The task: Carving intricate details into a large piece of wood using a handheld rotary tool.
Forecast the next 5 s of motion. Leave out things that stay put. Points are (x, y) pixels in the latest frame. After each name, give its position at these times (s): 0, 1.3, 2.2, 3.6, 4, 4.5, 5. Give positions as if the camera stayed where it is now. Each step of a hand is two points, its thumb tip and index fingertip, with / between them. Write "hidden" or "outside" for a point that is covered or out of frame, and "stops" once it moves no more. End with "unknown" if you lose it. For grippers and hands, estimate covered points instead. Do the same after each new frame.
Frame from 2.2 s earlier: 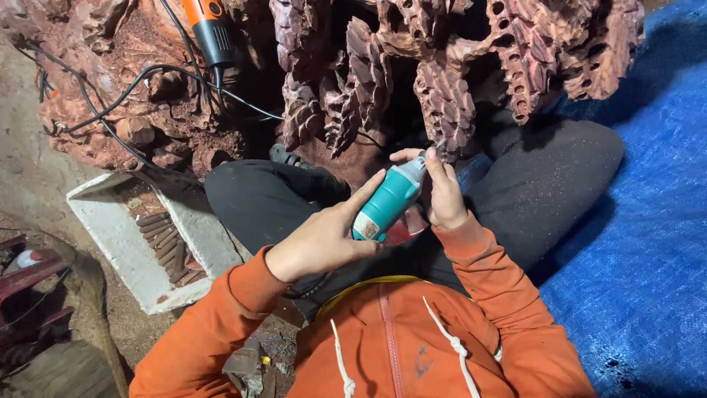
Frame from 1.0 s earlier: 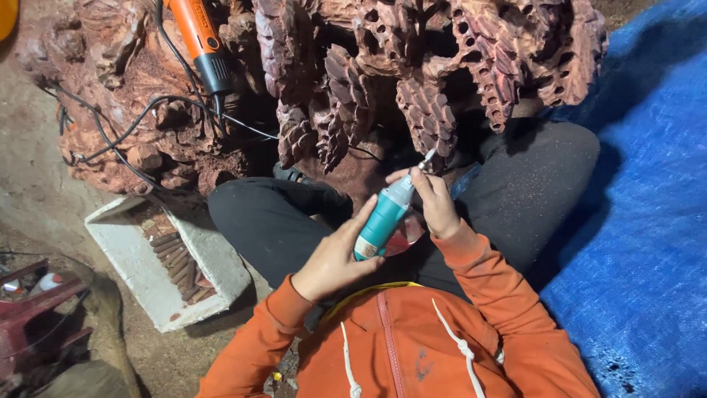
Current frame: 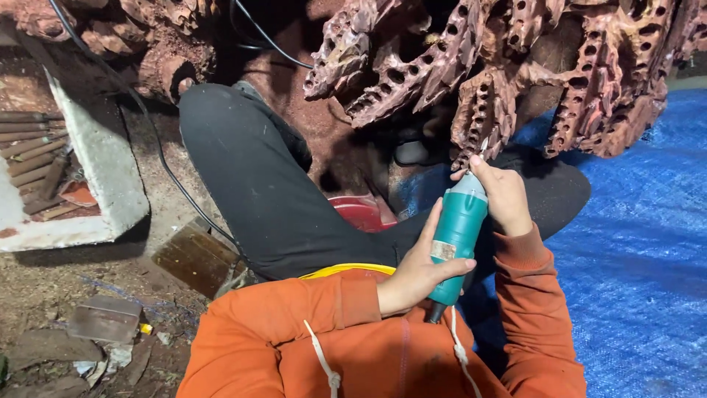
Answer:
teal rotary tool: (457, 233) (420, 194) (414, 193) (409, 141) (425, 122) (424, 121) (421, 127)
left hand: (478, 261)/(441, 194) (412, 236)/(422, 168) (399, 232)/(414, 164) (369, 168)/(428, 114) (408, 139)/(457, 93) (409, 143)/(462, 93) (397, 141)/(458, 95)
right hand: (465, 158)/(462, 187) (471, 148)/(439, 159) (466, 155)/(447, 168) (469, 128)/(441, 123) (461, 117)/(440, 111) (454, 120)/(432, 112) (460, 122)/(435, 114)

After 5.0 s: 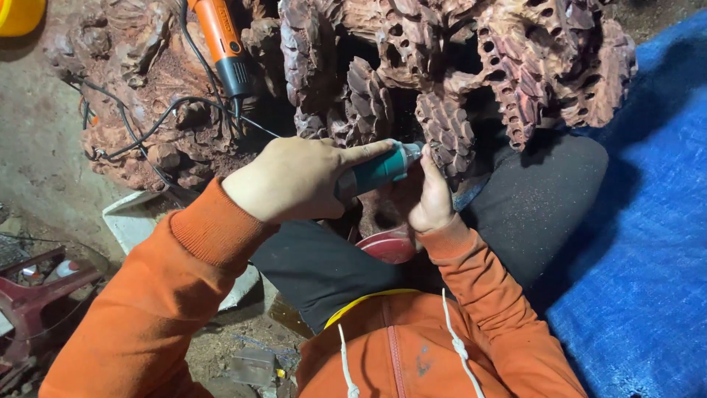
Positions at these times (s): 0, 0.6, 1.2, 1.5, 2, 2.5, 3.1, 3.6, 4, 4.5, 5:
teal rotary tool: (376, 172) (390, 221) (404, 223) (406, 221) (397, 213) (409, 224) (431, 238) (441, 236) (447, 234) stops
left hand: (334, 201)/(384, 142) (384, 266)/(379, 199) (409, 270)/(396, 203) (410, 267)/(398, 200) (404, 259)/(386, 197) (420, 266)/(400, 203) (431, 278)/(418, 218) (446, 269)/(427, 206) stops
right hand: (430, 148)/(403, 149) (425, 164)/(400, 175) (427, 161)/(399, 166) (431, 158)/(400, 166) (414, 151)/(390, 173) (419, 166)/(405, 184) (450, 186)/(444, 189) (456, 177)/(457, 190) (464, 174)/(473, 192) (465, 177)/(471, 192) (462, 176)/(465, 186)

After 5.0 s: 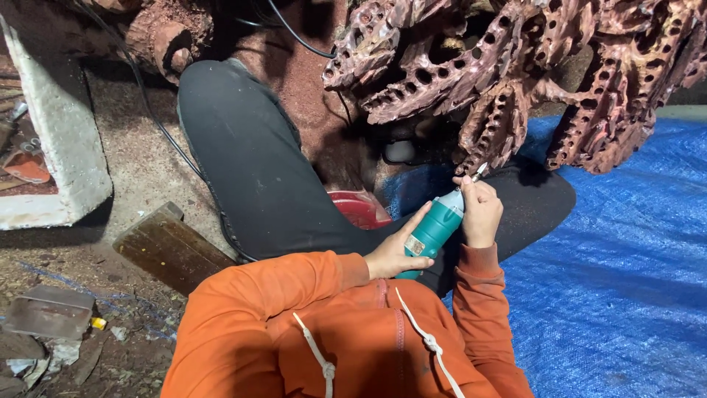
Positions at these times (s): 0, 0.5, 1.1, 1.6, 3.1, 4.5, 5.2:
teal rotary tool: (433, 230) (431, 231) (430, 229) (426, 228) (422, 225) (438, 206) (479, 217)
left hand: (438, 264)/(433, 197) (437, 264)/(432, 198) (438, 263)/(433, 198) (432, 264)/(431, 199) (421, 267)/(425, 197) (445, 261)/(461, 181) (501, 281)/(491, 189)
right hand: (465, 178)/(455, 188) (462, 179)/(456, 192) (460, 178)/(453, 189) (458, 180)/(456, 193) (455, 179)/(438, 181) (461, 152)/(431, 161) (493, 155)/(454, 161)

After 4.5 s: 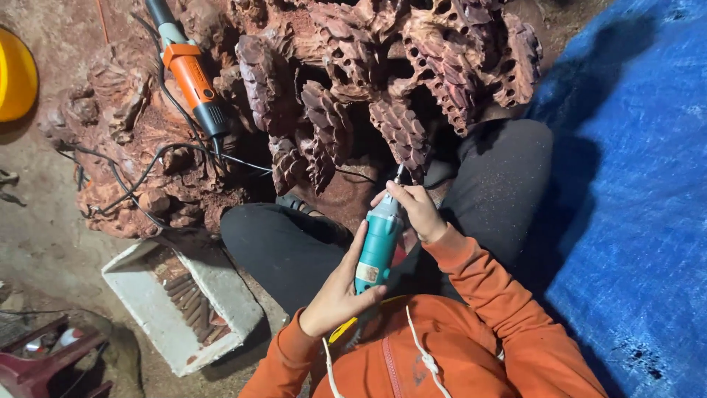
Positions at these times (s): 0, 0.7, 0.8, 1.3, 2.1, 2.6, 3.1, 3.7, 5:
teal rotary tool: (378, 245) (396, 242) (399, 240) (400, 240) (366, 247) (364, 259) (380, 253) (384, 251) (376, 256)
left hand: (380, 293)/(366, 224) (409, 296)/(387, 217) (415, 295)/(391, 217) (417, 290)/(390, 212) (381, 305)/(352, 227) (356, 282)/(350, 248) (386, 272)/(392, 263) (391, 267)/(396, 260) (383, 273)/(387, 269)
right hand: (391, 186)/(377, 206) (403, 176)/(377, 201) (408, 175)/(380, 198) (407, 177)/(379, 204) (384, 177)/(356, 206) (381, 180)/(359, 207) (390, 178)/(359, 188) (390, 176)/(361, 189) (388, 179)/(360, 196)

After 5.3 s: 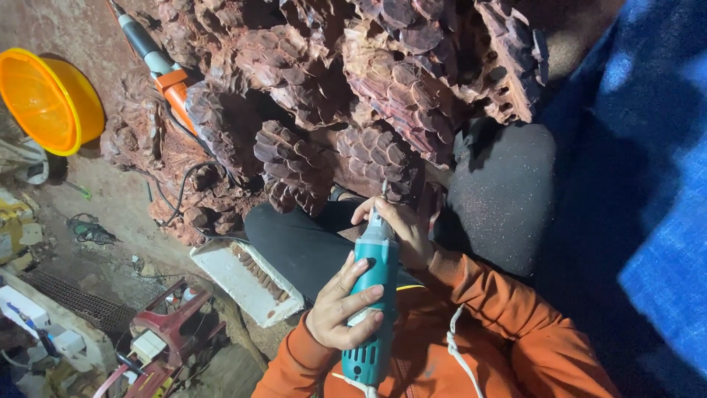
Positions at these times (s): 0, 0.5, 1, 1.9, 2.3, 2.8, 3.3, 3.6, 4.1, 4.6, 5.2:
teal rotary tool: (370, 300) (363, 309) (315, 288) (296, 263) (298, 270) (301, 287) (313, 287) (316, 273) (323, 272) (337, 273) (362, 271)
left hand: (384, 310)/(380, 317) (376, 322)/(373, 328) (326, 308)/(309, 296) (319, 288)/(294, 255) (322, 297)/(296, 264) (320, 308)/(299, 293) (321, 300)/(314, 295) (328, 298)/(316, 284) (335, 286)/(326, 281) (348, 282)/(343, 285) (371, 284)/(366, 289)
right hand: (384, 202)/(358, 222) (367, 211)/(345, 234) (364, 193)/(346, 215) (371, 182)/(358, 208) (365, 183)/(349, 210) (350, 193)/(355, 213) (349, 193)/(339, 209) (364, 183)/(336, 193) (367, 177)/(336, 201) (376, 175)/(341, 203) (385, 202)/(378, 189)

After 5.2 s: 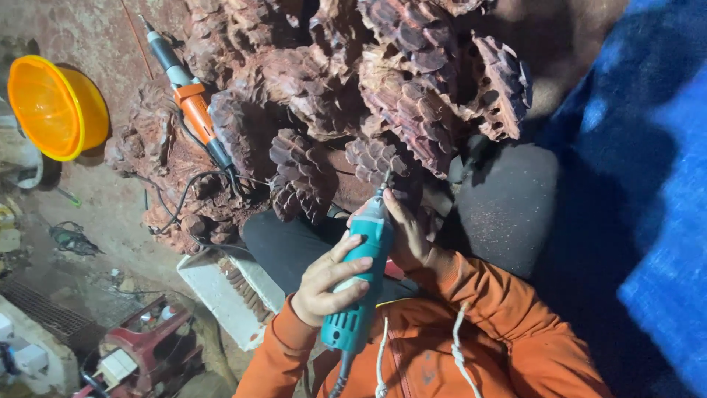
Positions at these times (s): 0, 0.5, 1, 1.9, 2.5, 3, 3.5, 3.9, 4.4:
teal rotary tool: (359, 275) (350, 342) (332, 333) (312, 268) (299, 268) (312, 265) (312, 278) stops
left hand: (369, 285)/(365, 287) (362, 362)/(358, 363) (346, 348)/(329, 335) (322, 290)/(293, 240) (315, 288)/(290, 235) (334, 290)/(305, 240) (317, 314)/(298, 260) (306, 307)/(293, 254) (315, 308)/(300, 257)
right hand: (383, 215)/(378, 202) (365, 254)/(344, 287) (324, 253)/(320, 281) (300, 205)/(337, 223) (277, 208)/(314, 228) (292, 211)/(322, 234) (316, 217)/(308, 227) (310, 208)/(300, 222) (311, 210)/(303, 227)

